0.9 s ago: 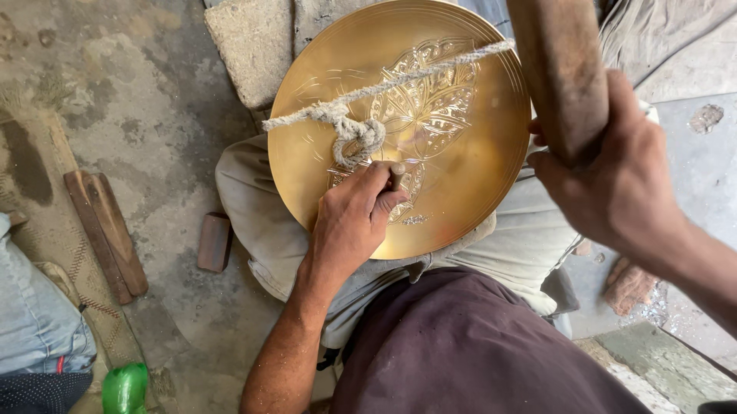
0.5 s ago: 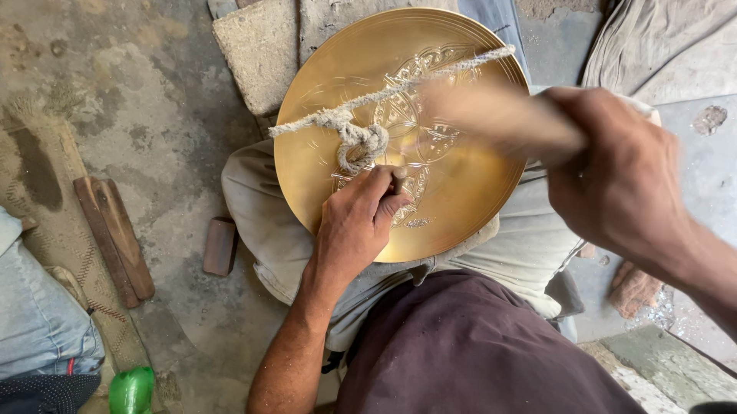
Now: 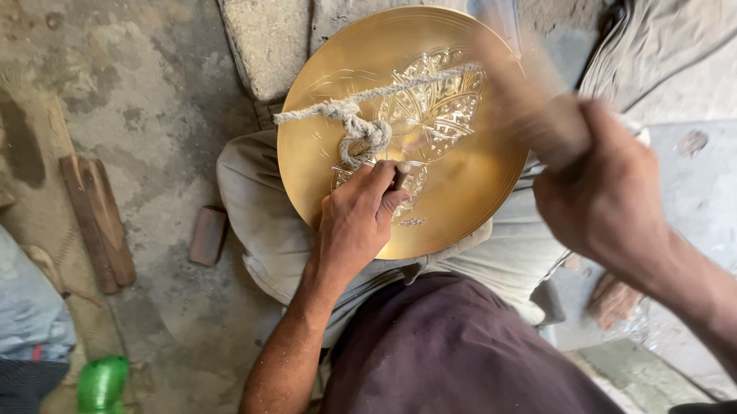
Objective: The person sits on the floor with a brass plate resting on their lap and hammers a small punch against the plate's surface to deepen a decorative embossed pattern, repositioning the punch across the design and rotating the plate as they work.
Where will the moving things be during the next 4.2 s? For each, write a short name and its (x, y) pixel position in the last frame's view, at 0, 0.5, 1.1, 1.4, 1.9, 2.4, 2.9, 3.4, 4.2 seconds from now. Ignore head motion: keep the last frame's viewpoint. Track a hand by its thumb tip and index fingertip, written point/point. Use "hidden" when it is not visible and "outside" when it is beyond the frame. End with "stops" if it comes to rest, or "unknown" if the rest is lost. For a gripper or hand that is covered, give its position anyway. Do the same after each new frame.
round engraved brass plate: (404, 132) (404, 132) (404, 132) (404, 132) (404, 132) (404, 132) (409, 142) (398, 147) (395, 142)
small metal punch: (401, 174) (366, 197) (365, 197) (365, 196) (364, 196) (217, 223) (274, 171) (337, 253) hidden
wooden striking stick: (541, 115) (538, 136) (509, 131) (463, 127) (492, 124) (638, 135) (607, 208) (549, 238) hidden
left hand: (408, 189)/(393, 174) (390, 195)/(370, 192) (389, 197)/(373, 197) (388, 197)/(369, 189) (391, 195)/(372, 196) (250, 219)/(230, 222) (298, 187)/(282, 175) (364, 258)/(349, 258) (364, 160)/(364, 137)
right hand: (555, 153)/(548, 112) (551, 121)/(526, 99) (477, 127)/(466, 119) (472, 117)/(464, 105) (486, 110)/(462, 100) (586, 170)/(625, 149) (576, 202)/(588, 198) (549, 240)/(579, 213) (490, 197)/(484, 182)

